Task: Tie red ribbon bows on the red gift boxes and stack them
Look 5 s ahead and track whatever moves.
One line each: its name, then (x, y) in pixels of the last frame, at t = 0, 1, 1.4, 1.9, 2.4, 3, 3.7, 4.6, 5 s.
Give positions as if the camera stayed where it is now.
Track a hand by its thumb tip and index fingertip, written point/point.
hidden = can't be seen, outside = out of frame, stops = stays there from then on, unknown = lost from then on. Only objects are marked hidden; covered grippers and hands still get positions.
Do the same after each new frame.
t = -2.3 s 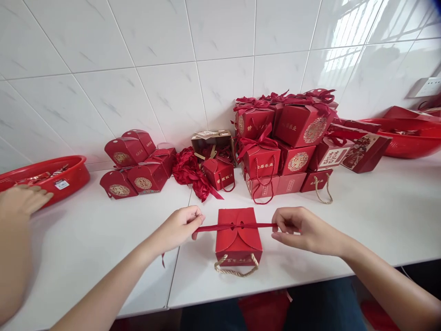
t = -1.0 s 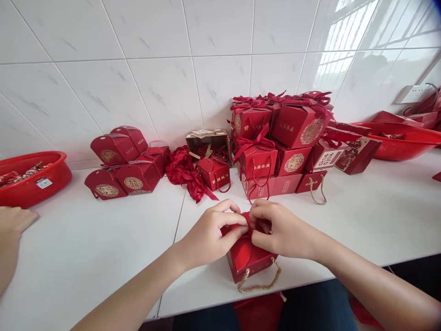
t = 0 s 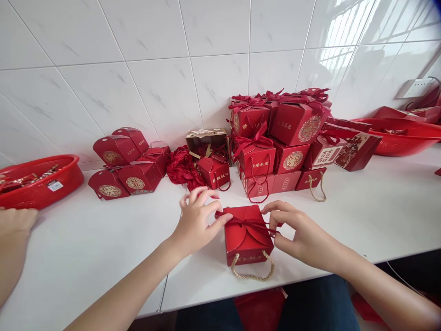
red gift box with gold rope handle: (247, 237) (248, 239) (252, 237) (256, 227) (385, 163) (337, 117) (341, 117) (332, 125) (332, 125)
red satin ribbon: (245, 222) (233, 220) (239, 225) (250, 215) (386, 144) (336, 96) (341, 97) (333, 99) (333, 99)
red satin ribbon: hidden hidden hidden hidden hidden hidden hidden (204, 190) (196, 183)
left hand: (228, 214)/(221, 217) (236, 222)/(236, 224) (222, 223)/(220, 230) (254, 250)/(232, 199) (324, 188)/(288, 129) (275, 150)/(259, 123) (273, 150)/(260, 128) (204, 203)/(210, 196) (195, 197)/(195, 192)
right hand: (276, 235)/(275, 235) (247, 224)/(243, 228) (251, 221)/(246, 225) (265, 240)/(265, 190) (366, 187)/(375, 174) (327, 128)/(338, 117) (334, 132)/(362, 114) (208, 201)/(211, 197) (209, 190)/(214, 198)

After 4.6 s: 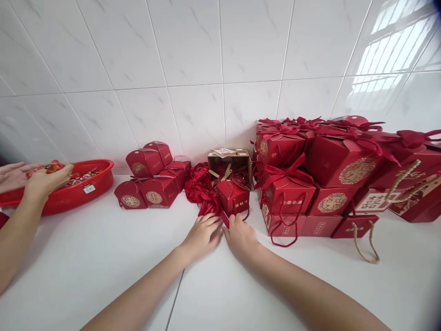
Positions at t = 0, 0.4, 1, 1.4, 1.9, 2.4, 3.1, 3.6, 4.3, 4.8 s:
red gift box with red cord handle: (234, 196) (234, 196) (235, 197) (226, 214) (243, 242) (242, 245) (243, 236) (245, 236) (250, 238) (245, 240)
red satin ribbon: (222, 216) (217, 215) (356, 255) (324, 268) (293, 268) (292, 264) (271, 237) (271, 213) (264, 227) (261, 232)
left hand: (220, 232)/(227, 224) (211, 222)/(211, 215) (236, 191)/(223, 178) (219, 211)/(229, 198) (234, 232)/(245, 227) (247, 227)/(253, 225) (245, 190)/(246, 192) (247, 200)/(242, 197) (239, 210)/(243, 209) (228, 212)/(233, 205)
right hand: (225, 230)/(228, 225) (231, 226)/(235, 238) (343, 164)/(336, 151) (278, 197)/(284, 197) (265, 231)/(266, 224) (260, 227)/(260, 221) (252, 205)/(247, 204) (286, 182)/(287, 191) (248, 202)/(249, 212) (251, 213)/(261, 218)

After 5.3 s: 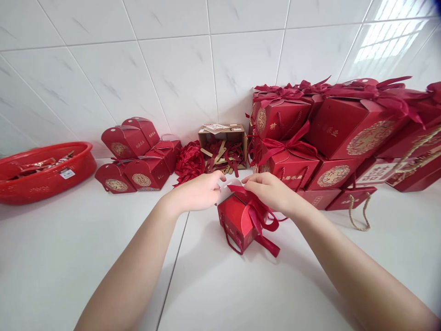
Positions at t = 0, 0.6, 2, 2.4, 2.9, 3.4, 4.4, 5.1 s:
red gift box with red cord handle: (240, 220) (242, 221) (261, 233) (259, 230) (263, 256) (268, 263) (275, 252) (295, 281)
red satin ribbon: (256, 210) (259, 211) (279, 229) (241, 204) (276, 236) (275, 233) (280, 229) (287, 240)
left hand: (220, 192)/(226, 184) (222, 196)/(230, 181) (239, 204)/(229, 212) (199, 208)/(195, 204) (251, 226)/(236, 236) (257, 230)/(238, 236) (235, 266)/(240, 267) (213, 197)/(216, 192)
right hand: (245, 187)/(254, 194) (243, 189)/(250, 195) (251, 194)/(253, 210) (303, 221)/(298, 223) (290, 240)/(297, 253) (319, 235)/(334, 243) (323, 277)/(310, 274) (372, 212)/(356, 218)

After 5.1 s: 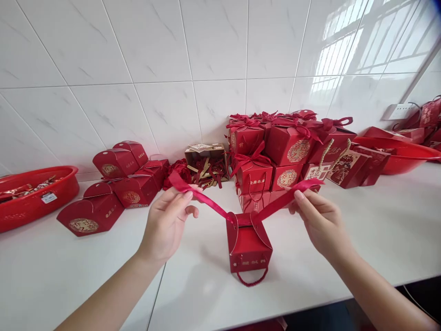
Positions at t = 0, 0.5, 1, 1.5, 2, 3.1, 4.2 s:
red gift box with red cord handle: (249, 244) (248, 247) (243, 246) (240, 262) (240, 259) (241, 251) (243, 251)
red satin ribbon: (243, 218) (248, 216) (244, 215) (243, 171) (242, 194) (240, 237) (241, 236)
left hand: (194, 193)/(196, 190) (222, 162)/(228, 162) (212, 153)/(217, 151) (242, 172)/(241, 191) (242, 194)/(236, 217) (148, 274)/(148, 267) (220, 232)/(211, 246)
right hand: (294, 196)/(289, 203) (278, 167)/(278, 169) (292, 152)/(290, 162) (247, 174)/(250, 185) (254, 185)/(245, 191) (306, 225)/(310, 235) (259, 232)/(275, 230)

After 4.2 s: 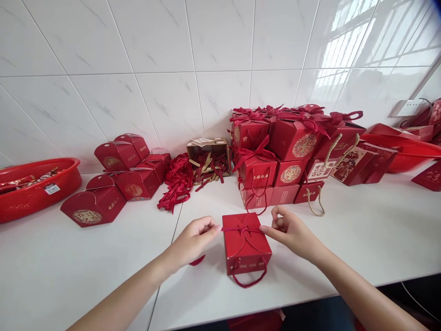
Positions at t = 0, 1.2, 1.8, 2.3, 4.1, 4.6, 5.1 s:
red gift box with gold rope handle: (339, 140) (339, 140) (339, 140) (339, 140) (339, 140) (327, 135) (328, 134)
red gift box with red cord handle: (245, 244) (241, 254) (235, 243) (235, 250) (260, 140) (259, 142) (261, 139)
red satin ribbon: (340, 118) (340, 118) (340, 118) (340, 118) (340, 118) (325, 115) (332, 114)
red satin ribbon: (243, 230) (245, 224) (233, 226) (231, 233) (262, 116) stops
left hand: (222, 225)/(213, 238) (231, 230)/(249, 227) (215, 226)/(214, 231) (210, 228)/(205, 232) unknown
right hand: (261, 226)/(277, 225) (246, 234)/(248, 233) (256, 227)/(261, 227) (259, 237)/(264, 240) (342, 193)/(338, 188) (336, 130)/(345, 124) (350, 126)/(380, 107)

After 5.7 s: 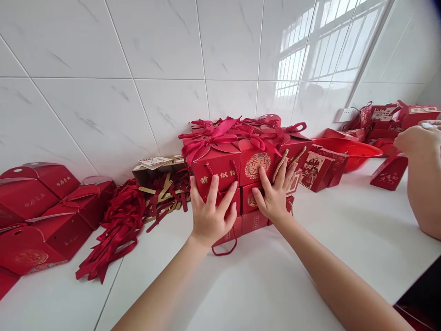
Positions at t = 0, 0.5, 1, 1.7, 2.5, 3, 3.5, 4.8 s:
left hand: (232, 204)/(240, 186) (235, 204)/(237, 183) (242, 207)/(235, 185) (242, 205)/(234, 184) (241, 207)/(232, 186) (236, 212)/(236, 198) (134, 194)/(126, 180) (160, 260)/(168, 251)
right hand: (254, 187)/(258, 165) (253, 185)/(257, 166) (255, 188)/(256, 169) (254, 188)/(257, 169) (253, 189)/(258, 170) (255, 193)/(264, 174) (214, 296)/(195, 278) (161, 233)/(174, 252)

